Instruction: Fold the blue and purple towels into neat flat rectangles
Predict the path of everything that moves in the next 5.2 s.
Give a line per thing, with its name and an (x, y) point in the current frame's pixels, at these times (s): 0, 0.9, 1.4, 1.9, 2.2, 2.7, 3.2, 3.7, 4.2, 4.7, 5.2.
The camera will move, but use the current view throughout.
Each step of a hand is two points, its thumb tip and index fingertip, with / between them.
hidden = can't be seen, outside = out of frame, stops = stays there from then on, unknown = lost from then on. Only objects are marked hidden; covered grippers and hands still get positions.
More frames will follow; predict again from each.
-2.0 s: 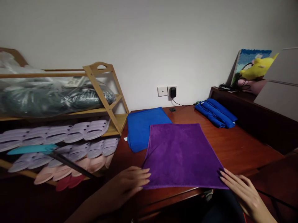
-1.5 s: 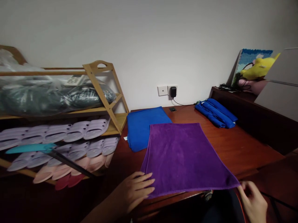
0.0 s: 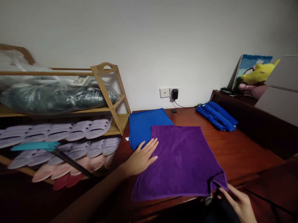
purple towel: (179, 160) (180, 161) (180, 161) (180, 161) (180, 161) (178, 160) (179, 158) (168, 152) (148, 131) (148, 125) (150, 133)
left hand: (155, 157)/(159, 144) (173, 169)/(174, 151) (165, 132)/(162, 126) (166, 130)/(167, 124) (170, 134)/(171, 128) (154, 126)/(155, 124) (153, 123)/(151, 123) (131, 115)/(130, 114) (110, 102)/(109, 104) (118, 100)/(120, 100) (133, 117)/(129, 112)
right hand: (222, 194)/(219, 188) (206, 171)/(201, 153) (186, 134)/(188, 127) (174, 143)/(174, 131) (165, 192)/(157, 168) (194, 129)/(192, 127) (198, 125)/(200, 125) (202, 111)/(200, 111) (181, 96)/(184, 97) (167, 94)/(172, 96) (162, 108)/(164, 106)

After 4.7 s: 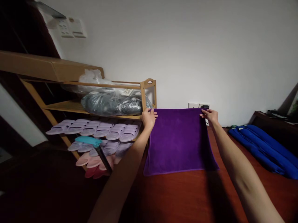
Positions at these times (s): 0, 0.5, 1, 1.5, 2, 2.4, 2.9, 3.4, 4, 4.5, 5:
purple towel: (178, 141) (175, 148) (175, 148) (176, 142) stops
blue towel with white tag: (262, 151) (262, 151) (262, 151) (262, 151) (262, 151) (262, 151) (262, 151) (262, 146) (252, 146) (246, 205) outside
left hand: (153, 110)/(154, 110) (161, 127)/(158, 121) (165, 132)/(163, 128) (169, 137)/(165, 132) unknown
right hand: (200, 109)/(204, 112) (190, 123)/(192, 120) (183, 130)/(186, 126) (182, 137)/(185, 131) (183, 136)/(185, 131) (204, 157)/(200, 145) (269, 153)/(269, 149) (286, 164)/(287, 165) (260, 158)/(263, 159) outside (274, 216)/(266, 219)

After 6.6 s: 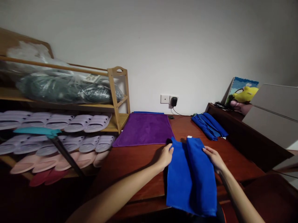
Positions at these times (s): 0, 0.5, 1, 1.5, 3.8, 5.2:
blue towel with white tag: (192, 177) (188, 175) (184, 179) (177, 176) (170, 177) (167, 163)
left hand: (173, 147)/(175, 144) (184, 166)/(183, 151) (169, 176)/(169, 159) (153, 180)/(156, 161) (113, 153)/(107, 158) (129, 141)/(128, 134)
right hand: (202, 148)/(199, 149) (200, 157)/(199, 148) (201, 160)/(199, 150) (203, 159)/(200, 149) (223, 145)/(224, 146) (197, 139)/(197, 135)

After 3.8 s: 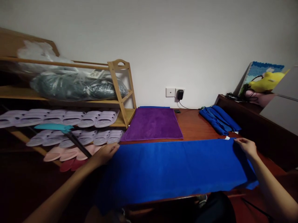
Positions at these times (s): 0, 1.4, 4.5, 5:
blue towel with white tag: (177, 170) (174, 157) (175, 155) (177, 157)
left hand: (121, 147)/(116, 152) (136, 136)/(135, 128) (178, 115)/(179, 115) (177, 115)/(179, 111)
right hand: (234, 140)/(236, 141) (205, 133)/(205, 129) unknown

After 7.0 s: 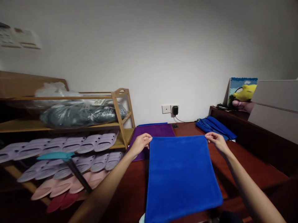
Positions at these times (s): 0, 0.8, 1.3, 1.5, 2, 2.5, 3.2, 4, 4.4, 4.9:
blue towel with white tag: (182, 173) (176, 168) (176, 171) (176, 171) (176, 171) (176, 171) (176, 171) (176, 171) (176, 171) (174, 169)
left hand: (153, 138)/(152, 139) (152, 139)/(153, 139) (166, 147)/(164, 140) (167, 149)/(166, 140) (170, 184)/(171, 165) (170, 209)/(173, 180) (158, 196)/(164, 172) (163, 147)/(160, 140) (165, 147)/(164, 140) (155, 144)/(155, 141)
right hand: (206, 137)/(205, 137) (190, 137)/(190, 138) (179, 145)/(180, 139) (179, 146)/(180, 138) (182, 186)/(177, 164) (189, 208)/(181, 179) (205, 187)/(198, 167) (184, 146)/(185, 140) (174, 148)/(175, 140) (186, 142)/(186, 140)

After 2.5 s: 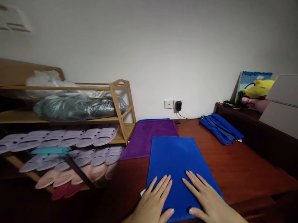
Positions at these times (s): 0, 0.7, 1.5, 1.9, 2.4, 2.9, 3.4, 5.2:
blue towel with white tag: (178, 173) (178, 173) (178, 173) (178, 173) (177, 171) (180, 173) (162, 171) (150, 134)
left hand: (171, 214)/(175, 183) (158, 199)/(166, 174) (164, 145)/(162, 137) (167, 144)/(165, 137) (156, 140)/(156, 137) (155, 136)/(153, 137) (140, 126)/(139, 125) (140, 120)/(138, 118)
right hand: (193, 214)/(184, 181) (210, 191)/(203, 169) (187, 144)/(188, 137) (177, 146)/(177, 138) (189, 139)/(189, 138) (192, 137)/(192, 137) (190, 128)/(189, 127) (166, 118)/(168, 117)

